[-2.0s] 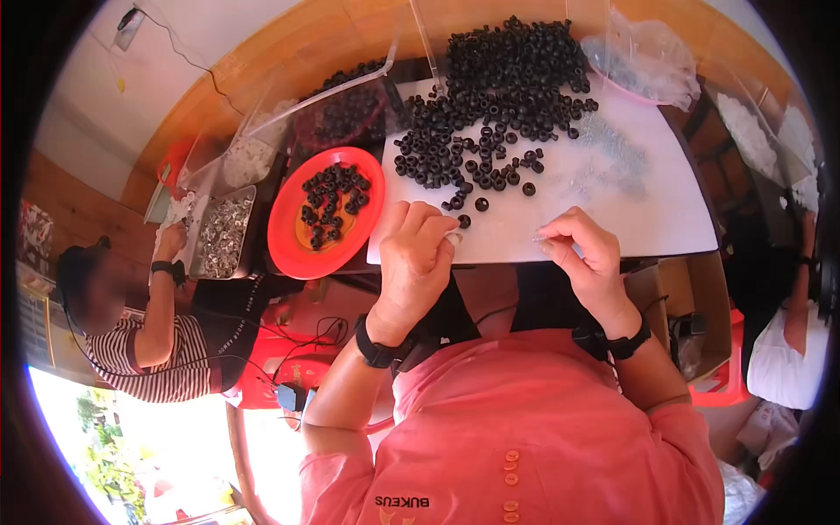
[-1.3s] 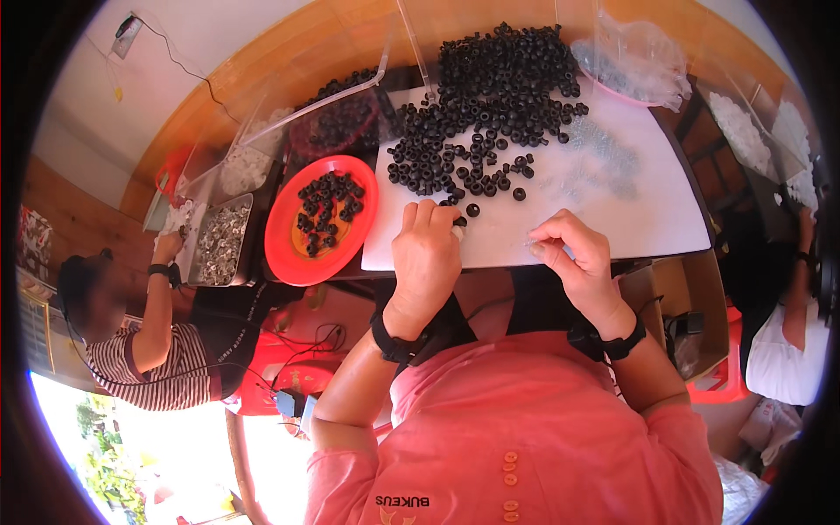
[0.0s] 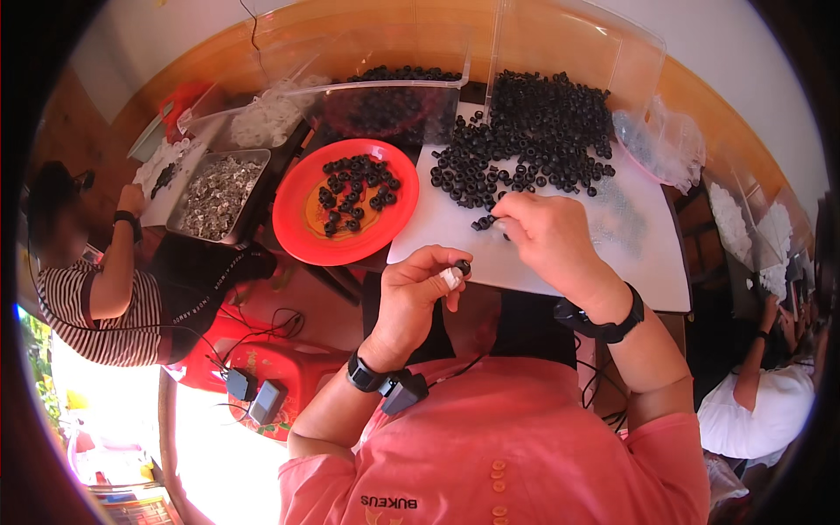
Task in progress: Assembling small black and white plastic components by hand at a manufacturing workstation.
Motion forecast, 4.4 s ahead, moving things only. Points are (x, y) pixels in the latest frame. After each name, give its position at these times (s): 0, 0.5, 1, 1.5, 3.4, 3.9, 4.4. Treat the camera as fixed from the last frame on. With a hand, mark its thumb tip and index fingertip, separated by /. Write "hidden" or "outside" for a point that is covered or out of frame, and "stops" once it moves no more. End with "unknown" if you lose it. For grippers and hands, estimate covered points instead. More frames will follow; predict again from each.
black plastic bead: (462, 266) (454, 273) (450, 272) (496, 263) (522, 254) stops
left hand: (457, 271)/(465, 257) (449, 275)/(459, 261) (445, 276)/(452, 260) (487, 268)/(498, 251) (518, 256)/(521, 248) stops
right hand: (509, 219)/(502, 212) (486, 226)/(486, 225) (514, 251)/(521, 245) (547, 268)/(549, 269) (531, 248)/(537, 246) (535, 251)/(536, 253) (539, 261)/(539, 252)

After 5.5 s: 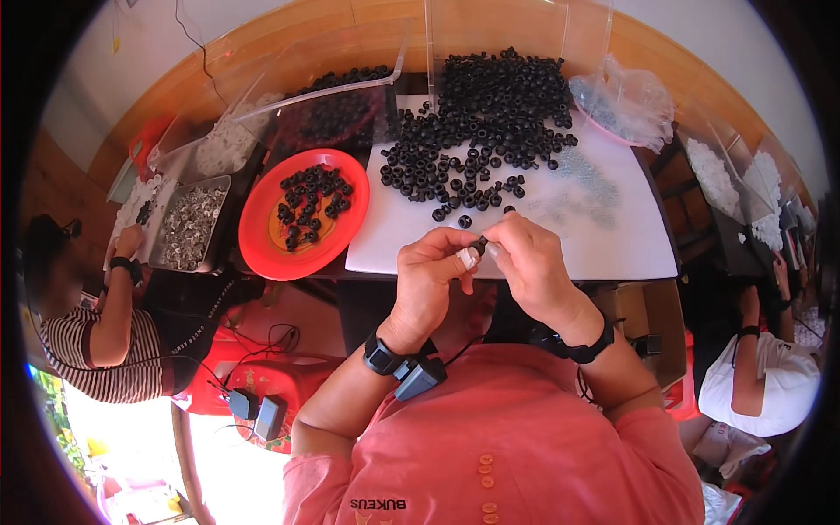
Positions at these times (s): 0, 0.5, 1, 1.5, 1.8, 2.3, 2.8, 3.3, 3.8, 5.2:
black plastic bead: (479, 245) (479, 249) (485, 250) (489, 290) (328, 206) hidden hidden hidden hidden hidden
black plastic bead: (509, 210) (509, 210) (509, 210) (509, 210) (509, 210) (509, 210) (512, 213) (512, 236) (497, 263) (432, 258)
left hand: (474, 251)/(477, 241) (474, 250)/(477, 243) (476, 248)/(486, 242) (481, 280)/(486, 289) (328, 220)/(326, 211) (504, 252)/(509, 240) (497, 222)/(508, 210) (510, 238)/(511, 228) (494, 270)/(499, 258) (421, 259)/(433, 250)
right hand: (501, 243)/(495, 239) (499, 251)/(491, 242) (478, 259)/(495, 251) (471, 291)/(489, 290) (542, 241)/(555, 229) (570, 248)/(567, 241) (557, 257)/(561, 253) (561, 248)/(558, 239) (507, 257)/(509, 247) (521, 226)/(515, 219)

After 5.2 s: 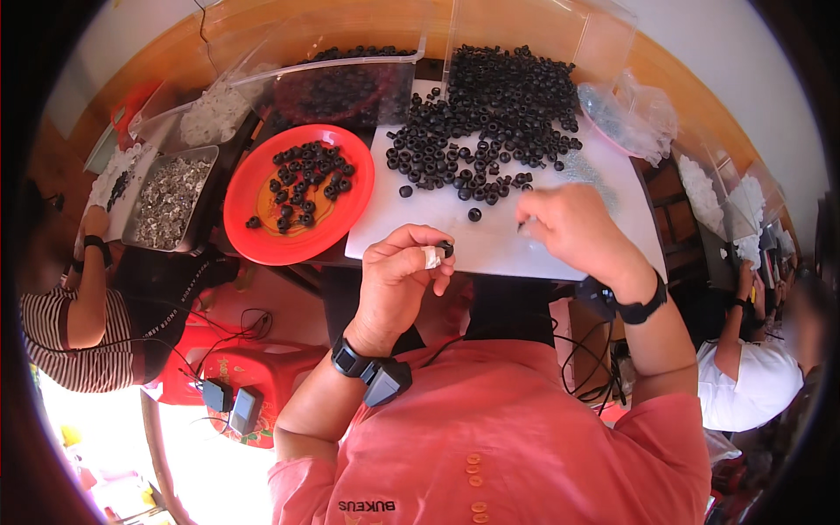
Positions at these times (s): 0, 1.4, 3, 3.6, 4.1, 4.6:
black plastic bead: (446, 249) (484, 225) (489, 223) (489, 227) stops
left hand: (434, 249)/(445, 240) (470, 226)/(481, 216) (478, 227)/(485, 216) (481, 231)/(484, 222) (482, 232)/(484, 225) (475, 234)/(479, 224)
right hand: (533, 224)/(527, 217) (533, 247)/(533, 244) (502, 213)/(499, 205) (497, 224)/(494, 216) stops

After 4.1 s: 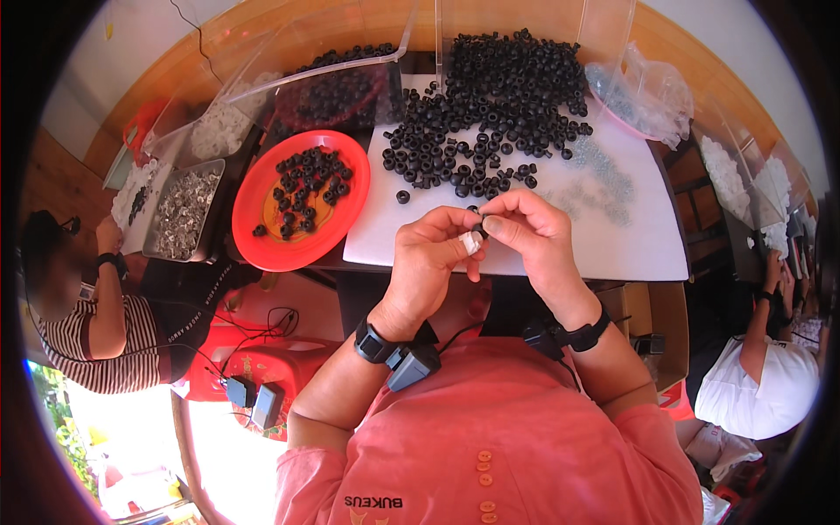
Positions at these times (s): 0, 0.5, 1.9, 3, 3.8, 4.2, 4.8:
black plastic bead: (480, 228) (477, 227) (478, 235) (415, 214) hidden hidden hidden
left hand: (476, 230)/(480, 222) (471, 232)/(475, 222) (472, 231)/(478, 222) (411, 215)/(415, 216) (683, 373)/(701, 364) (674, 378)/(692, 372) (668, 369)/(688, 361)
right hand: (491, 220)/(487, 216) (490, 220)/(486, 216) (483, 253)/(498, 245) (452, 262)/(468, 237) (375, 349)/(374, 326) (379, 379)/(378, 355) (353, 371)/(352, 348)

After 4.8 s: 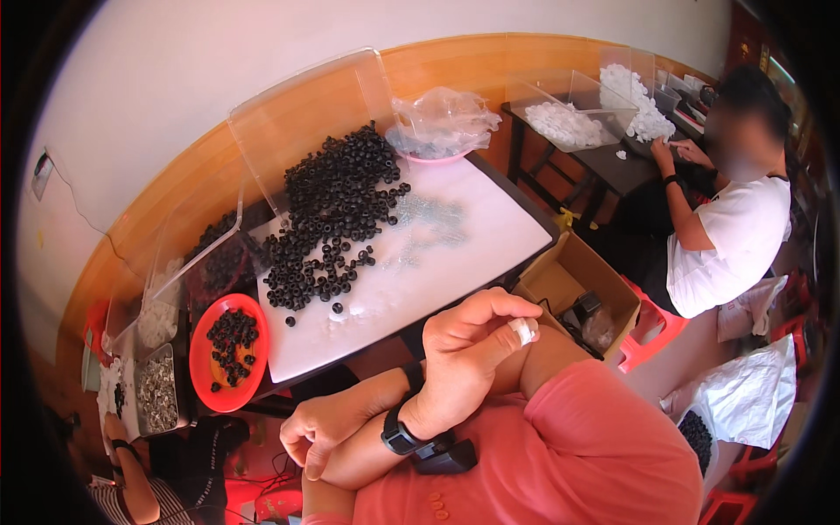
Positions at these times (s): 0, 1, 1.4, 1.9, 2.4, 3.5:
left hand: (527, 329)/(538, 312) (553, 329)/(562, 315) (559, 329)/(565, 316) (536, 327)/(543, 315) (383, 277)/(386, 269) (380, 296)/(391, 300)
right hand: (315, 456)/(308, 441) (333, 477)/(329, 460) (344, 483)/(336, 469) (353, 436)/(361, 435) (449, 321)/(447, 327) (395, 292)/(391, 291)

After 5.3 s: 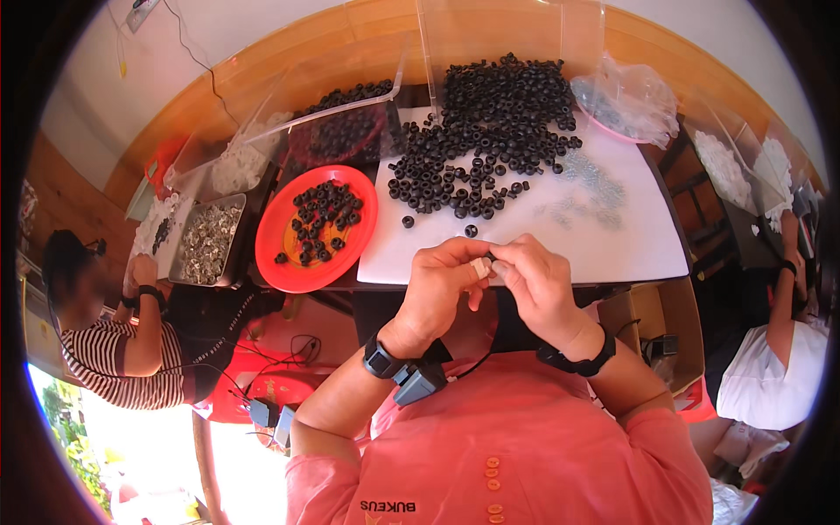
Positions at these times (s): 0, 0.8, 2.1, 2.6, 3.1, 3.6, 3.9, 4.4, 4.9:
black plastic bead: (491, 261) (464, 240) (454, 242) (457, 247) (487, 255) (486, 251) (486, 250) (482, 251) (479, 252)
left hand: (486, 263)/(494, 252) (457, 244)/(465, 230) (451, 246)/(459, 231) (455, 254)/(462, 237) (483, 258)/(491, 245) (485, 254)/(489, 247) (483, 254)/(485, 245) stops
right hand: (498, 268)/(499, 253) (538, 178)/(531, 179) (532, 235)/(529, 229) (533, 240)/(531, 237) (512, 240)/(510, 233) (495, 245)/(494, 244) (494, 239)/(490, 238) (489, 237)/(487, 239) (487, 242)/(487, 242)

